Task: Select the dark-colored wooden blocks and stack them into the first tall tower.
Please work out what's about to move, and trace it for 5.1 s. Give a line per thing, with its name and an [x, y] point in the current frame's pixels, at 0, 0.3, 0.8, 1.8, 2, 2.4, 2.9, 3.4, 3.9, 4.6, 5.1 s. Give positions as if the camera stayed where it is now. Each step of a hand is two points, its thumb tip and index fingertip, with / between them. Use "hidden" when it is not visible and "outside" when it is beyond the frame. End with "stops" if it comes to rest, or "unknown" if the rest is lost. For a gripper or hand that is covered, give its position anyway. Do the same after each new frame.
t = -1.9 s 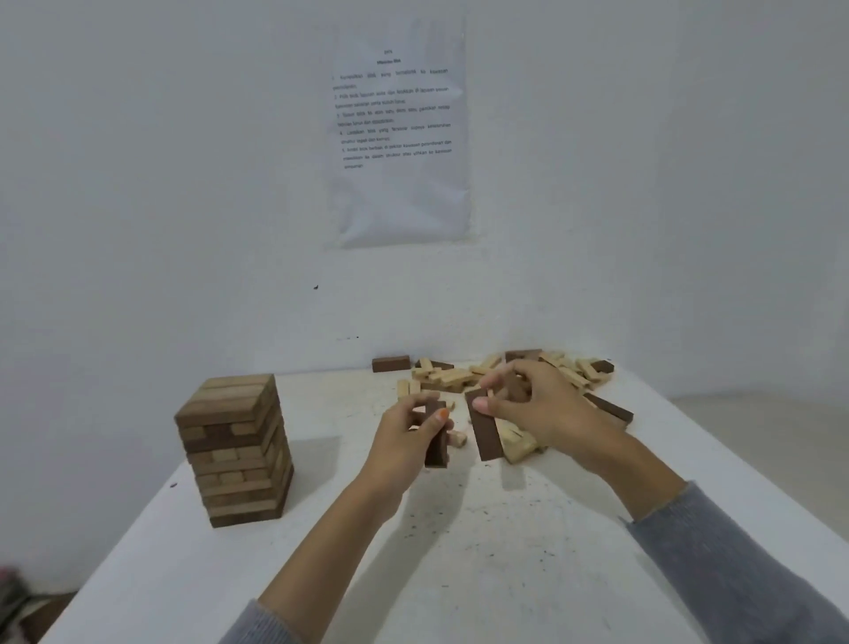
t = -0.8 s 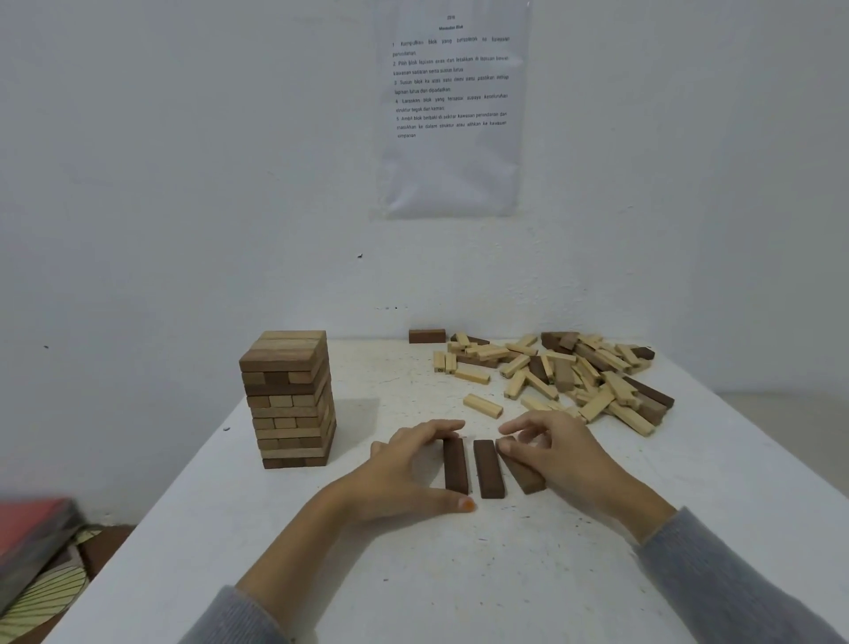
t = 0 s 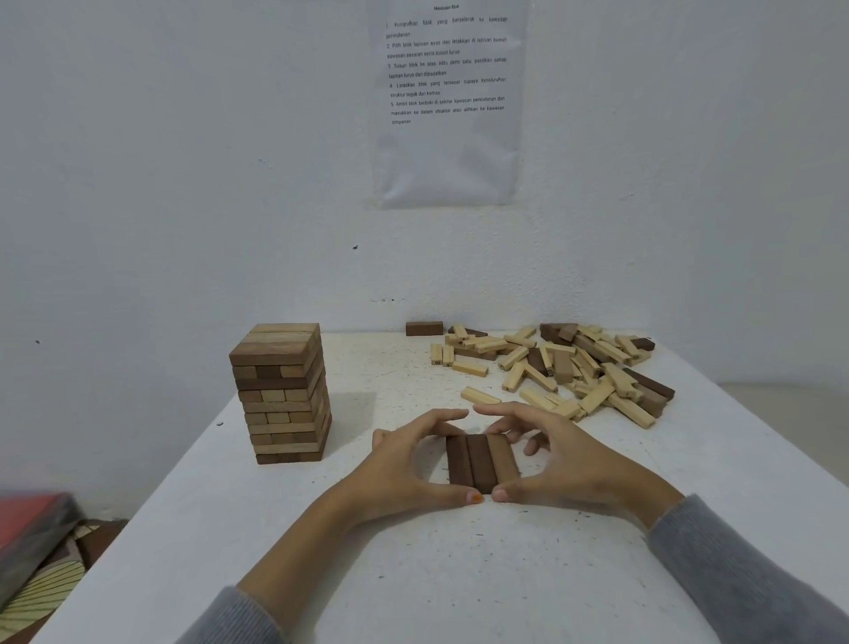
dark brown wooden block: [459, 461] [457, 460] [457, 460] [456, 462] [456, 459] [449, 415] [315, 285] [248, 311] [253, 330] stops
dark brown wooden block: [482, 462] [480, 462] [480, 461] [480, 463] [479, 458] [476, 413] [342, 283] [269, 306] [273, 326] stops
medium brown wooden block: [504, 459] [502, 459] [502, 460] [503, 462] [503, 457] [504, 412] [373, 284] [295, 307] [297, 325] stops
left hand: [481, 493]/[469, 413] [479, 491]/[467, 411] [479, 492]/[467, 412] [476, 499]/[467, 406] [474, 498]/[464, 398] [467, 461]/[456, 338] [330, 325]/[338, 185] [256, 336]/[272, 239] [255, 352]/[275, 268] [255, 356]/[281, 286] [256, 358]/[278, 287]
right hand: [489, 497]/[474, 407] [488, 497]/[473, 405] [486, 497]/[472, 408] [484, 503]/[471, 410] [485, 503]/[472, 409] [478, 468]/[468, 348] [334, 335]/[343, 212] [257, 342]/[273, 249] [260, 353]/[278, 271] [260, 353]/[279, 276] [260, 358]/[280, 279]

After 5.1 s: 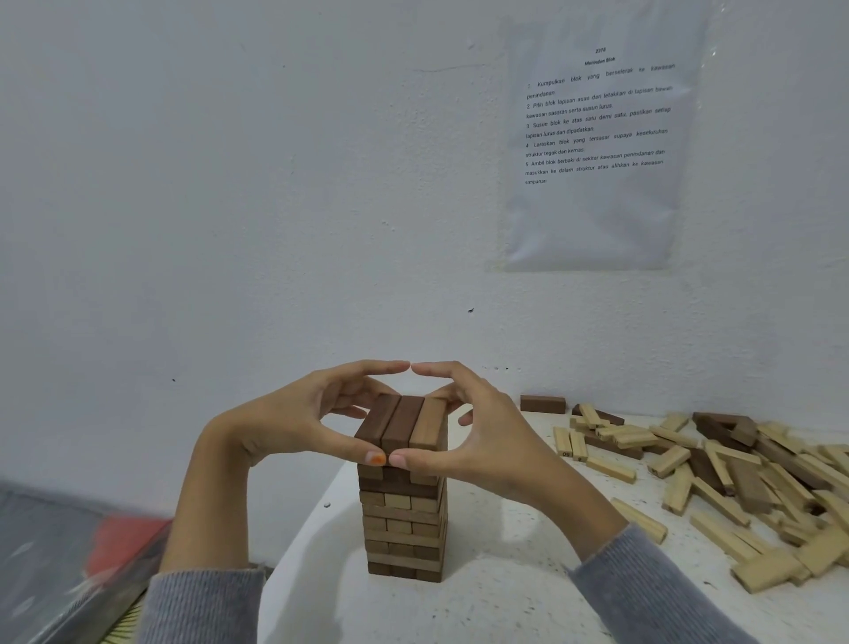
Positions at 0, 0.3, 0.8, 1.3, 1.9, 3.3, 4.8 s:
light brown wooden block: hidden hidden hidden hidden [799, 486] [739, 470] [695, 443]
left hand: [382, 455]/[407, 368] [380, 457]/[408, 370] [398, 299]/[406, 256] [713, 314]/[742, 301] [797, 450]/[819, 455] [769, 422]/[757, 426] [707, 422]/[693, 415]
right hand: [390, 460]/[412, 362] [388, 460]/[411, 364] [450, 346]/[441, 308] [798, 315]/[750, 330] outside outside [763, 419]/[766, 426]

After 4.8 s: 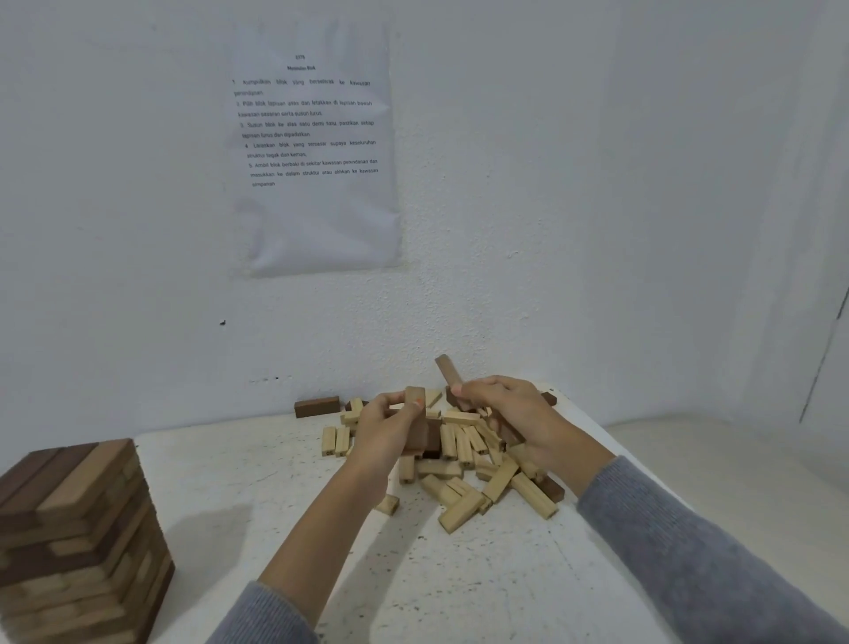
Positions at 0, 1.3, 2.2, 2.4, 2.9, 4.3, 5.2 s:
light brown wooden block: [415, 418] [336, 621] [373, 624] [374, 621] [372, 626] [368, 634] [311, 567]
light brown wooden block: [451, 377] [370, 616] [369, 596] [370, 594] [368, 597] [364, 605] [309, 536]
light brown wooden block: [508, 428] [422, 582] [368, 572] [369, 570] [366, 574] [362, 581] [309, 515]
left hand: [420, 398]/[415, 393] [333, 606]/[343, 554] [360, 643]/[326, 546] [358, 643]/[321, 552] outside/[320, 549] outside/[350, 610] [267, 602]/[250, 522]
right hand: [449, 388]/[457, 393] [383, 542]/[379, 532] [378, 637]/[374, 520] [386, 631]/[412, 527] outside/[408, 530] outside/[370, 603] [340, 603]/[363, 468]

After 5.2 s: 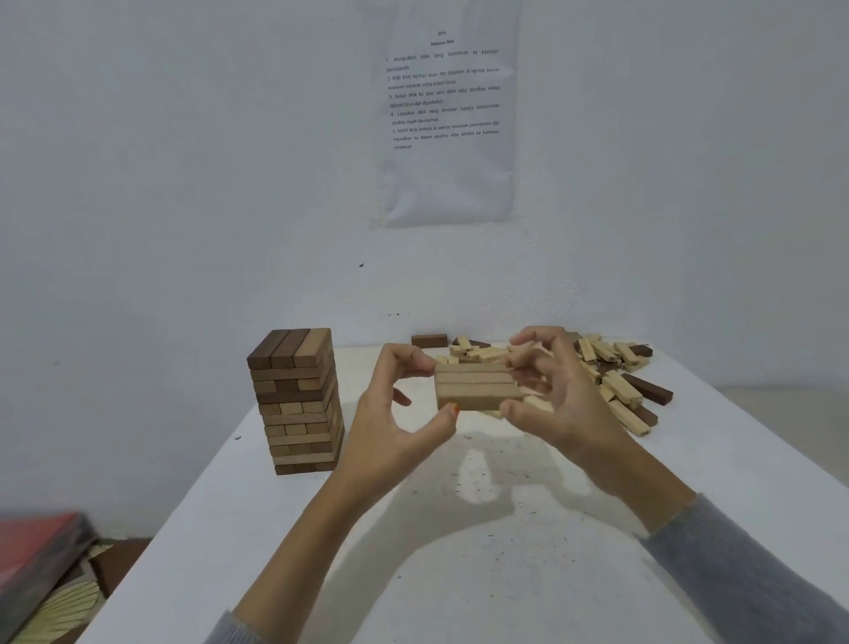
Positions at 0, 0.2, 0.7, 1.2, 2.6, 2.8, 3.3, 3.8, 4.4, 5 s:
light brown wooden block: [479, 396] [450, 344] [300, 303] [289, 337] [285, 345] stops
light brown wooden block: [476, 378] [442, 326] [303, 286] [294, 322] [291, 330] stops
light brown wooden block: [474, 368] [438, 315] [309, 277] [300, 314] [297, 322] stops
left hand: [454, 409]/[435, 368] [418, 358]/[397, 312] [269, 312]/[254, 266] [263, 343]/[254, 290] [238, 315]/[253, 302] [242, 327]/[262, 310] [251, 328]/[269, 309] [220, 308]/[233, 281] [391, 240]/[410, 222] [492, 336]/[508, 328]
right hand: [499, 418]/[507, 347] [471, 368]/[478, 296] [312, 317]/[348, 253] [300, 342]/[335, 289] [299, 348]/[341, 303] [300, 346]/[338, 305] [306, 343]/[329, 310] [303, 310]/[330, 276] [451, 247]/[430, 243] [539, 341]/[533, 342]

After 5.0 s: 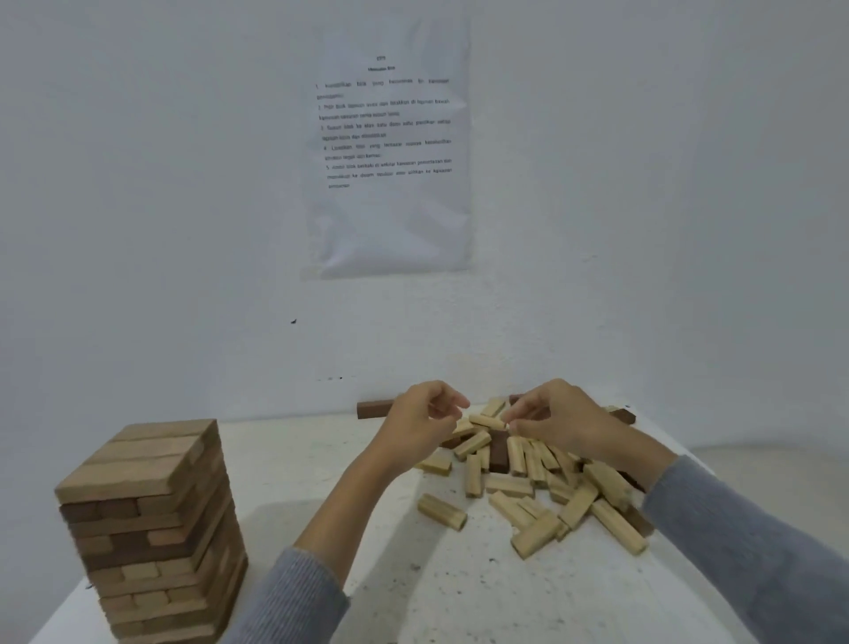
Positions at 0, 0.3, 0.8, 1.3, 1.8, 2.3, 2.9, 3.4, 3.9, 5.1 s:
dark brown wooden block: hidden hidden [438, 417] [449, 412] [475, 378] [472, 397] [488, 409] [440, 541] [395, 622] [418, 635]
dark brown wooden block: [499, 451] [499, 451] [498, 447] [514, 422] [567, 368] [530, 383] [551, 389] [521, 516] hidden [478, 643]
dark brown wooden block: hidden hidden hidden hidden [525, 407] [516, 399] [512, 405] [477, 539] [446, 626] [447, 636]
left hand: [448, 417]/[468, 407] [441, 406]/[460, 401] [437, 411]/[450, 404] [456, 406]/[458, 403] [474, 362]/[479, 364] [475, 384]/[483, 372] [488, 402]/[494, 373] [435, 535]/[455, 496] [410, 603]/[417, 550] outside/[431, 545]
right hand: [507, 423]/[499, 424] [490, 450]/[490, 428] [483, 461]/[487, 420] [506, 426]/[501, 397] [537, 379]/[537, 374] [509, 391]/[529, 398] [517, 382]/[509, 369] [488, 504]/[476, 496] [451, 556]/[452, 566] outside/[453, 548]

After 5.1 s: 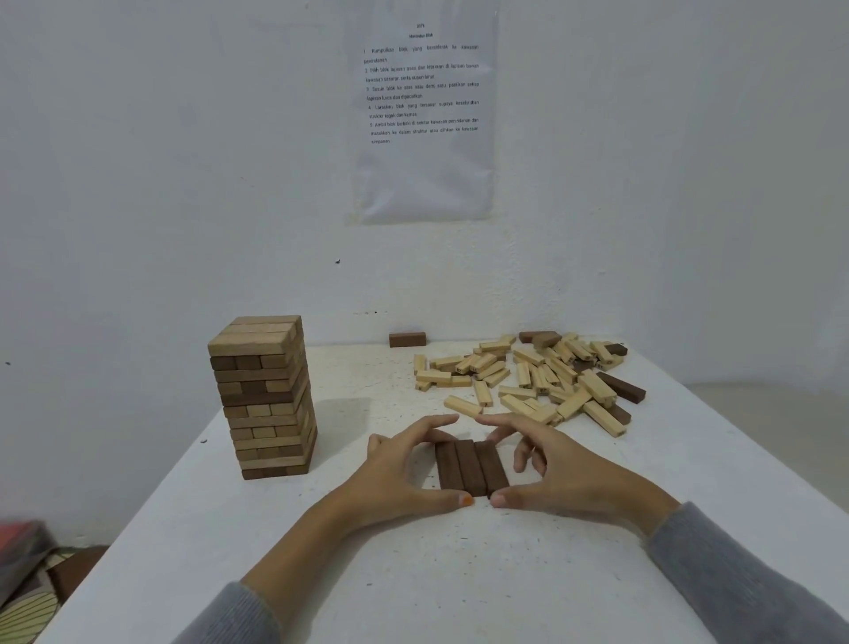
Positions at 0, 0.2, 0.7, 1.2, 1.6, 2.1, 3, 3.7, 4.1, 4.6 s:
dark brown wooden block: [448, 466] [450, 467] [451, 470] [452, 470] [452, 471] [451, 469] [416, 382] [252, 295] [225, 311] [228, 316]
dark brown wooden block: [492, 466] [493, 466] [494, 468] [494, 468] [494, 469] [494, 468] [473, 380] [309, 295] [276, 314] [277, 317]
dark brown wooden block: [470, 467] [471, 468] [472, 469] [473, 471] [473, 471] [472, 471] [444, 382] [279, 295] [250, 312] [251, 317]
left hand: [471, 492]/[457, 414] [473, 494]/[459, 415] [470, 498]/[458, 411] [470, 500]/[457, 409] [474, 501]/[458, 407] [470, 503]/[457, 404] [441, 424]/[430, 293] [271, 330]/[269, 221] [238, 338]/[246, 250] [243, 333]/[253, 265]
right hand: [487, 497]/[474, 414] [481, 499]/[471, 414] [479, 505]/[471, 407] [480, 505]/[471, 413] [479, 506]/[473, 404] [479, 508]/[473, 413] [453, 431]/[448, 322] [276, 331]/[288, 241] [238, 339]/[257, 268] [241, 339]/[260, 274]

